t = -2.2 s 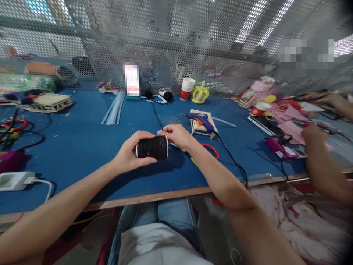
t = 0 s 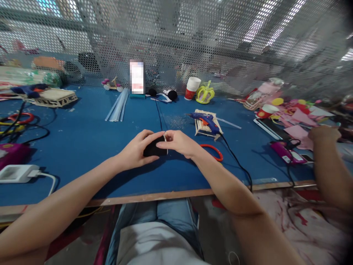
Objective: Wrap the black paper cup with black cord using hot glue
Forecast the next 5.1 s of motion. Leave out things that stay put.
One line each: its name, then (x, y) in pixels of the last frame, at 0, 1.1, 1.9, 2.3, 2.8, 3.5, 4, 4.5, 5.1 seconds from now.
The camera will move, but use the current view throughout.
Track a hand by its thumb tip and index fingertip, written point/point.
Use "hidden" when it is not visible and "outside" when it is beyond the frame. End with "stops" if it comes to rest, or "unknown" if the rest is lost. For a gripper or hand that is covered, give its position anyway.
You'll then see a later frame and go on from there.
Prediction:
black cord-wrapped paper cup: (156, 146) (151, 138) (146, 134) (145, 134) (145, 135) (145, 135) (147, 136) stops
blue hot glue gun: (207, 119) (208, 116) (188, 128) (186, 133) stops
left hand: (158, 157)/(165, 133) (156, 146)/(154, 128) (149, 136)/(148, 126) (147, 133)/(147, 126) (148, 134)/(147, 127) (149, 136)/(147, 127) (152, 142)/(150, 127) (151, 144)/(152, 127) (151, 145)/(155, 127)
right hand: (156, 145)/(164, 144) (209, 124)/(211, 122) (182, 138)/(183, 139) stops

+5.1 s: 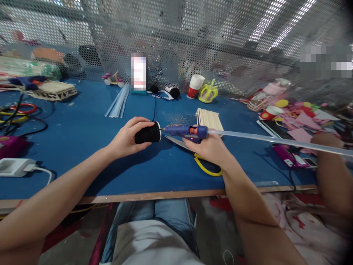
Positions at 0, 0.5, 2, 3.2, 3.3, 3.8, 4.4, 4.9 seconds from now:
blue hot glue gun: (188, 132) (188, 132) (187, 130) (186, 132) (186, 132) (186, 132) (209, 109) (207, 115)
right hand: (183, 139)/(183, 138) (183, 137)/(183, 138) (185, 137)/(185, 137) (184, 139)/(185, 138) (184, 139)/(185, 139) (184, 140)/(186, 139) (203, 116)/(205, 121) (207, 118)/(213, 124)

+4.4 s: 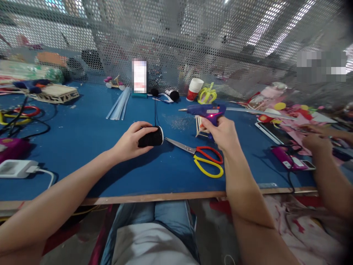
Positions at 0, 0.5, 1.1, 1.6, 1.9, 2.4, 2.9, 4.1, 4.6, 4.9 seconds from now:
black cord-wrapped paper cup: (151, 137) (151, 137) (153, 142) (153, 145) (153, 146) (154, 148) (155, 148) (152, 136) (152, 138) (153, 140)
blue hot glue gun: (207, 113) (206, 118) (210, 121) stops
black cord: (155, 112) (155, 112) (157, 114) (169, 114) (168, 116) (165, 119) (162, 121) (156, 114) (157, 117) (159, 116)
left hand: (152, 145)/(157, 130) (152, 144)/(157, 130) (153, 151)/(161, 136) (155, 154)/(158, 135) (155, 156)/(159, 136) (156, 158)/(161, 139) (155, 158)/(161, 137) (156, 151)/(154, 123) (156, 147)/(154, 129) (157, 148)/(155, 131)
right hand: (202, 119)/(204, 124) (206, 120)/(212, 127) (158, 122)/(156, 129) (168, 120)/(171, 124) (169, 120)/(172, 124) (165, 123)/(169, 128) (161, 129)/(168, 133) (159, 140)/(162, 140) (163, 126)/(165, 134) (163, 127)/(164, 131)

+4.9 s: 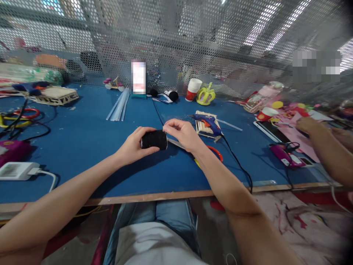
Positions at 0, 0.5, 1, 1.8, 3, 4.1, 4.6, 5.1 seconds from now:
black cord-wrapped paper cup: (154, 140) (157, 147) (151, 140) (149, 137) (144, 130) (145, 131) stops
blue hot glue gun: (208, 121) (208, 121) (208, 121) (207, 119) (179, 136) (180, 136) (181, 135) (183, 132)
black cord: (159, 116) (155, 119) (150, 109) stops
left hand: (158, 148)/(156, 131) (163, 145)/(159, 138) (156, 137)/(153, 129) (153, 133)/(151, 126) (148, 125)/(145, 121) (149, 130)/(145, 121) (149, 131)/(145, 121) (151, 134)/(148, 123)
right hand: (164, 127)/(164, 131) (154, 139)/(156, 139) (215, 110)/(215, 116) (209, 128)/(211, 130) (177, 143)/(184, 145) (178, 143)/(186, 145) (178, 141)/(186, 143) (179, 139)/(186, 141)

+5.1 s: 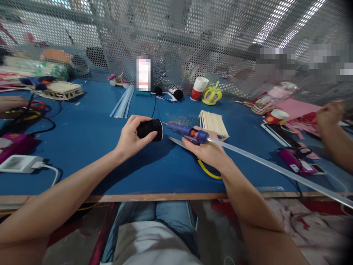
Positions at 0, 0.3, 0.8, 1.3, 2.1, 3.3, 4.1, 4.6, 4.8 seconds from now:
blue hot glue gun: (189, 132) (188, 132) (188, 133) (188, 133) (190, 133) (185, 138) (199, 125) (213, 113) (211, 115)
right hand: (183, 139)/(191, 142) (182, 139)/(188, 142) (183, 139)/(190, 143) (182, 139)/(188, 142) (183, 140)/(190, 143) (182, 144)/(187, 146) (190, 134)/(191, 133) (209, 115)/(213, 124) (211, 115)/(214, 127)

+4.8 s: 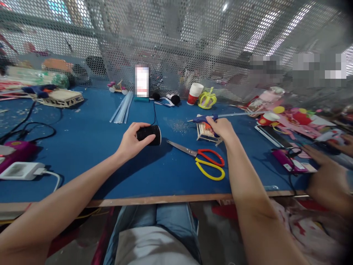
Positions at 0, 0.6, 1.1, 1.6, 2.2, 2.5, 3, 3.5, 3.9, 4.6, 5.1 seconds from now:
black cord-wrapped paper cup: (149, 135) (151, 137) (151, 140) (153, 144) (154, 144) (153, 144) (153, 144) (153, 140) (155, 138) (158, 139) (163, 147)
black cord: (154, 113) (154, 113) (164, 113) (167, 115) (165, 118) (164, 118) (164, 118) (163, 117) (163, 117) (170, 119) (161, 121)
left hand: (153, 136)/(150, 126) (156, 142)/(151, 124) (155, 140)/(150, 129) (159, 143)/(154, 136) (158, 147)/(155, 136) (158, 146)/(154, 135) (157, 146)/(154, 135) (159, 146)/(154, 132) (161, 144)/(158, 132) (166, 144)/(161, 132) (169, 142)/(163, 141)
right hand: (207, 118)/(210, 130) (173, 117)/(177, 130) (159, 117)/(160, 121) (162, 118)/(166, 124) (159, 124)/(165, 130) (159, 126)/(165, 131) (158, 127)/(165, 133) (167, 121)/(170, 134) (162, 148)/(165, 148) (171, 130)/(171, 132) (161, 137)/(160, 139)

